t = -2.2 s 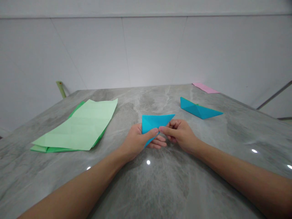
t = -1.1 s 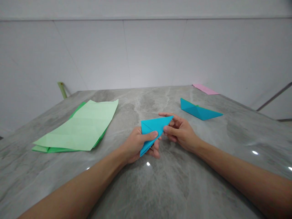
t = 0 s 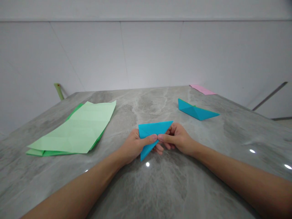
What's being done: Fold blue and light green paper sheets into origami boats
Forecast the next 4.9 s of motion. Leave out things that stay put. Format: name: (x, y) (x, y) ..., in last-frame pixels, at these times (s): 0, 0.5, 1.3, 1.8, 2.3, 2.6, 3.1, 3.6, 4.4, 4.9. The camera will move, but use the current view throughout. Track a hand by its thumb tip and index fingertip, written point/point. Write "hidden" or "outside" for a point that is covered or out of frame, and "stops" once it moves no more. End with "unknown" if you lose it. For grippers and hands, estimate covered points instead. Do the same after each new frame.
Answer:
blue folded paper triangle: (151, 134) (151, 137) (150, 135) (153, 137) (149, 136) (149, 138) (149, 135) (150, 136) (157, 143) (153, 139)
left hand: (160, 137)/(164, 144) (159, 138)/(160, 143) (157, 133)/(159, 142) (159, 137)/(160, 146) (161, 138)/(162, 139) (162, 142)/(162, 140) (159, 137)/(162, 139) (162, 140)/(162, 139) (156, 131)/(154, 143) (153, 127)/(150, 138)
right hand: (158, 138)/(168, 147) (163, 125)/(170, 133) (157, 131)/(155, 116) (160, 125)/(158, 114) (161, 129)/(157, 127) (162, 127)/(160, 133) (156, 135)/(165, 145) (161, 125)/(170, 147) (156, 131)/(167, 145) (155, 138)/(161, 155)

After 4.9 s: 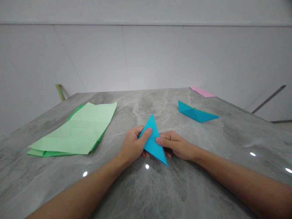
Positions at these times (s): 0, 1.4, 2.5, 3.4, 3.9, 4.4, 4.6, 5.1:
blue folded paper triangle: (154, 141) (142, 130) (125, 117) (137, 126) (139, 126) (144, 128) (145, 129) (149, 133)
left hand: (154, 129)/(151, 139) (140, 121)/(137, 133) (141, 122)/(137, 133) (154, 136)/(147, 154) (153, 140)/(147, 152) (155, 147)/(149, 156) (155, 146)/(149, 155) (157, 143)/(147, 152)
right hand: (156, 140)/(162, 156) (160, 138)/(159, 151) (154, 145)/(158, 149) (158, 143)/(160, 143) (154, 141)/(157, 145) (155, 148)/(158, 150) (156, 148)/(159, 148) (157, 144)/(160, 145)

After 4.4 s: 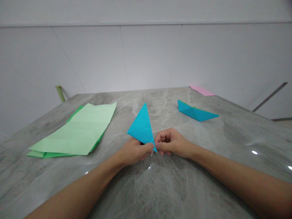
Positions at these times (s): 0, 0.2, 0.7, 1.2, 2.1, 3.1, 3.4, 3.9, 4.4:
blue folded paper triangle: (143, 128) (144, 129) (148, 133) (149, 133) (150, 141) (152, 144) (152, 152) (153, 165) (154, 167)
left hand: (154, 147)/(148, 156) (154, 146)/(148, 155) (156, 143)/(146, 152) (155, 142)/(148, 150) (155, 140)/(149, 149) (159, 142)/(157, 147) (157, 142)/(154, 146) (160, 153)/(151, 158) (163, 148)/(156, 156)
right hand: (154, 148)/(157, 150) (155, 147)/(158, 148) (156, 144)/(159, 145) (154, 144)/(160, 146) (157, 143)/(163, 145) (161, 137)/(164, 138) (160, 144)/(163, 145) (160, 148)/(163, 148) (161, 144)/(164, 143)

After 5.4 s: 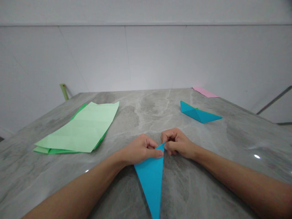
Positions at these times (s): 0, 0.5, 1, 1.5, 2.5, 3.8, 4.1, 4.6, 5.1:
blue folded paper triangle: (152, 175) (153, 172) (157, 155) (156, 159) (159, 164) (154, 149) (150, 142) (138, 127) (158, 133)
left hand: (167, 155)/(153, 160) (166, 148)/(156, 155) (160, 135)/(158, 146) (161, 139)/(154, 150) (162, 141)/(151, 152) (150, 127)/(142, 138) (144, 122)/(137, 133) (131, 116)/(127, 126) (152, 131)/(151, 118)
right hand: (166, 148)/(168, 148) (161, 136)/(166, 145) (158, 135)/(165, 142) (161, 129)/(165, 135) (158, 135)/(161, 139) (158, 143)/(162, 144) (158, 143)/(162, 144) (170, 138)/(173, 140) (159, 132)/(170, 142)

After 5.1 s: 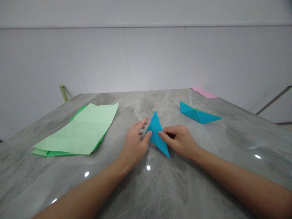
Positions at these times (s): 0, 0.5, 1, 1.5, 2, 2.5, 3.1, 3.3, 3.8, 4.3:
blue folded paper triangle: (157, 134) (154, 135) (156, 135) (155, 135) (163, 138) (157, 135) (155, 135) (157, 135) (159, 134) (159, 135)
left hand: (151, 132)/(150, 120) (163, 144)/(157, 120) (161, 143)/(157, 120) (154, 139)/(154, 120) (162, 147)/(165, 127) (151, 132)/(155, 124) (148, 135)/(157, 135) (150, 132)/(153, 121) (161, 142)/(161, 138) (163, 139)/(161, 141)
right hand: (158, 134)/(169, 143) (154, 139)/(152, 136) (156, 138)/(151, 127) (158, 135)/(152, 126) (161, 135)/(160, 139) (159, 131)/(153, 123) (158, 130)/(152, 122) (158, 130)/(153, 127) (160, 130)/(158, 127) (158, 131)/(159, 136)

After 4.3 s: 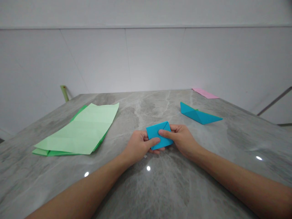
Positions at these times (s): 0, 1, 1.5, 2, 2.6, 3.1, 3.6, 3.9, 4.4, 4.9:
blue folded paper triangle: (160, 135) (159, 143) (161, 141) (160, 137) (161, 135) (162, 143) (163, 143) (153, 152) (154, 145) (159, 135)
left hand: (164, 140)/(162, 141) (161, 138)/(154, 149) (160, 135)/(154, 146) (157, 136)/(157, 133) (159, 140)/(159, 143) (163, 145)/(161, 152) (160, 143)/(159, 155) (158, 135)/(153, 148) (152, 126)/(152, 139) (156, 131)/(154, 128)
right hand: (159, 132)/(159, 136) (158, 138)/(159, 142) (159, 133)/(161, 141) (161, 136)/(157, 135) (159, 136)/(156, 123) (160, 128)/(167, 142) (162, 127)/(167, 145) (153, 151)/(167, 158) (151, 148)/(165, 161) (158, 135)/(169, 153)

